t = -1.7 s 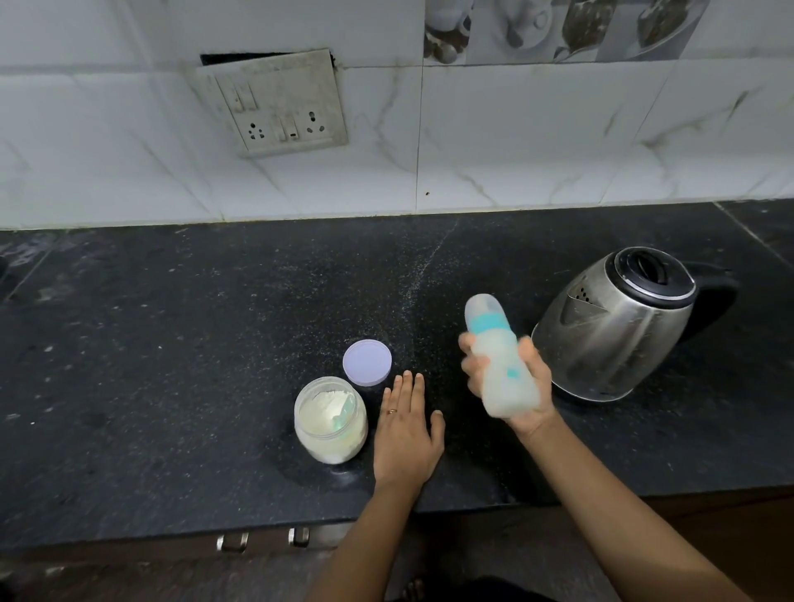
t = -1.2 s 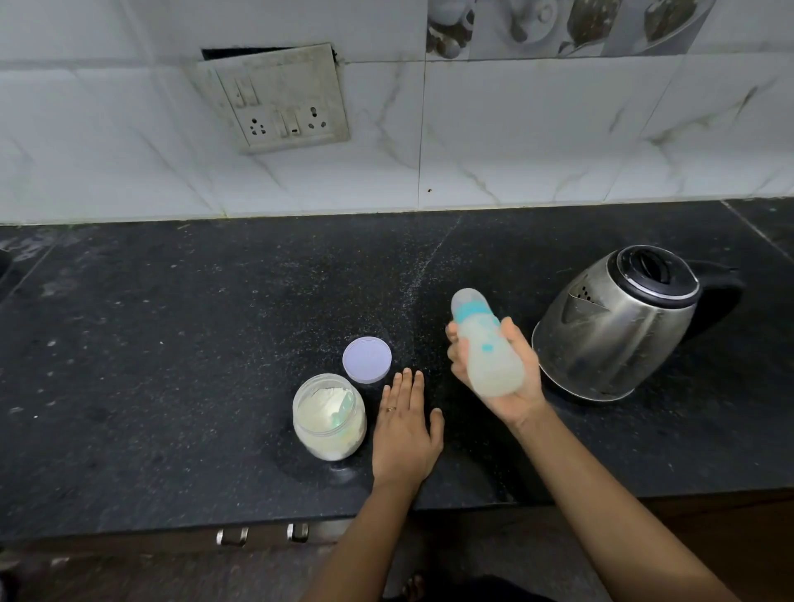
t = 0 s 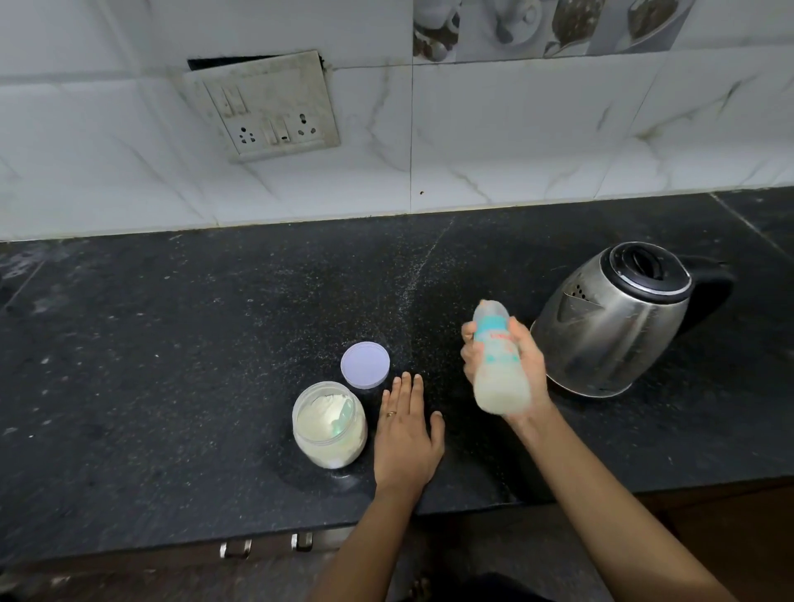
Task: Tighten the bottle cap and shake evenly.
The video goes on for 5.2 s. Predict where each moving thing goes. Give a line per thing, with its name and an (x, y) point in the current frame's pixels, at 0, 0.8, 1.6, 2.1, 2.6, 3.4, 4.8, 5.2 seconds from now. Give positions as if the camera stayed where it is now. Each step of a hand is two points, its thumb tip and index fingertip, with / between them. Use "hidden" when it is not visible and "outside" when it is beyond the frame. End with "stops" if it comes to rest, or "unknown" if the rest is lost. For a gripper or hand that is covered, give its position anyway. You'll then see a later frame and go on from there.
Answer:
baby bottle with teal collar: (498, 360) (484, 371) (503, 353) (494, 359) (496, 347) (524, 331) (488, 359) (499, 353)
right hand: (498, 324)/(463, 317) (472, 329)/(445, 320) (509, 326)/(467, 318) (485, 330)/(452, 329) (497, 314)/(458, 317) (514, 293)/(464, 275) (487, 336)/(449, 322) (501, 330)/(463, 325)

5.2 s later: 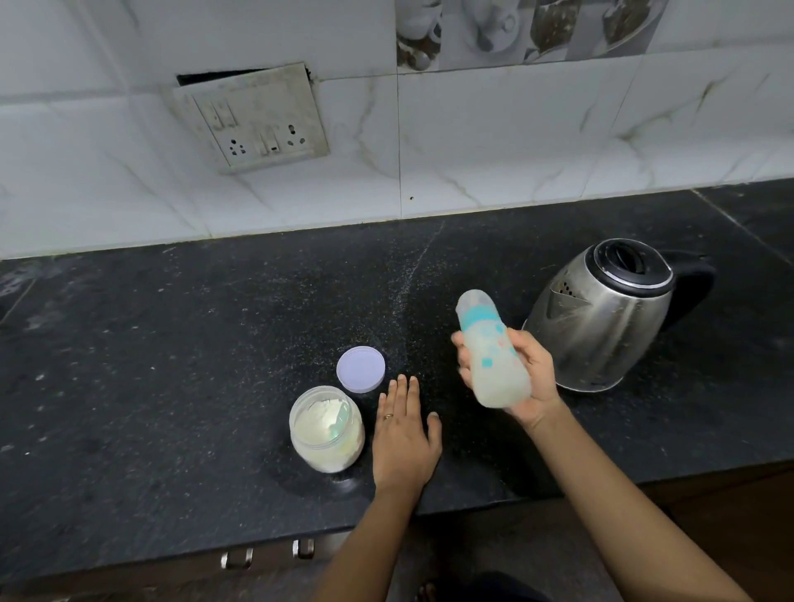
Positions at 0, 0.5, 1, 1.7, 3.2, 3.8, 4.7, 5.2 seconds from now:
baby bottle with teal collar: (490, 351) (486, 341) (492, 330) (493, 329) (490, 339) (497, 351) (473, 377) (475, 366)
right hand: (491, 328)/(454, 326) (499, 318)/(458, 309) (500, 304)/(457, 297) (494, 293)/(450, 306) (507, 318)/(461, 316) (492, 323)/(460, 322) (469, 348)/(456, 324) (479, 323)/(452, 328)

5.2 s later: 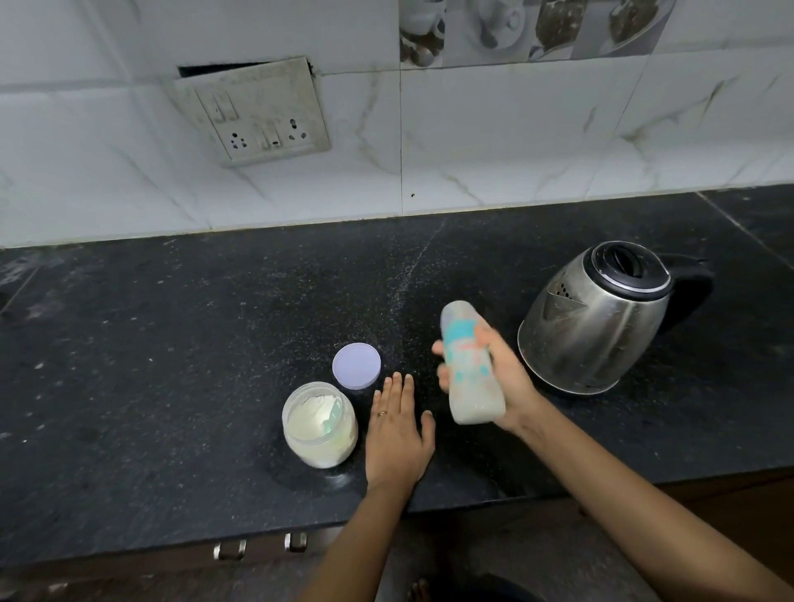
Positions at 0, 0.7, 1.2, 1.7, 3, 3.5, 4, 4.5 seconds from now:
baby bottle with teal collar: (469, 365) (475, 352) (480, 366) (476, 359) (472, 358) (474, 348) (469, 366) (479, 359)
right hand: (474, 323)/(447, 327) (486, 308)/(444, 316) (484, 329)/(450, 316) (479, 320)/(441, 315) (474, 322)/(441, 329) (482, 326)/(441, 314) (479, 340)/(446, 338) (486, 338)/(461, 331)

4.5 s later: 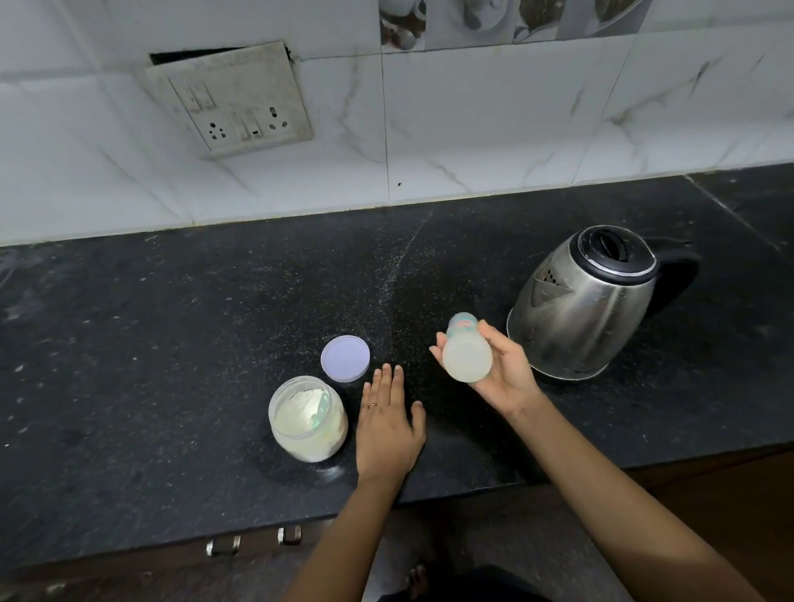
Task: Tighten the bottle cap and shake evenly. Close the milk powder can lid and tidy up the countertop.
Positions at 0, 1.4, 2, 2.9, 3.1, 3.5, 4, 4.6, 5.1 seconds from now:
baby bottle with teal collar: (466, 349) (457, 346) (453, 351) (453, 351) (453, 351) (453, 351) (453, 351) (453, 351) (453, 338)
clear milk powder jar: (309, 421) (309, 421) (309, 421) (309, 421) (309, 425) (308, 428) (311, 431) (313, 413) (331, 358)
round lavender jar lid: (345, 357) (345, 357) (345, 357) (345, 357) (302, 395) (298, 405) (297, 411) (304, 395) (325, 340)
left hand: (414, 403)/(396, 372) (414, 404)/(396, 372) (412, 437)/(395, 405) (344, 447)/(283, 390) (341, 444)/(283, 392) (343, 441)/(289, 399) (340, 439)/(289, 400) (349, 444)/(283, 403) (360, 392)/(312, 357)
right hand: (473, 327)/(449, 321) (459, 369)/(456, 323) (445, 412)/(447, 376) (374, 373)/(300, 326) (330, 413)/(252, 368) (284, 448)/(276, 400) (297, 444)/(270, 416) (372, 405)/(392, 376) (443, 373)/(455, 335)

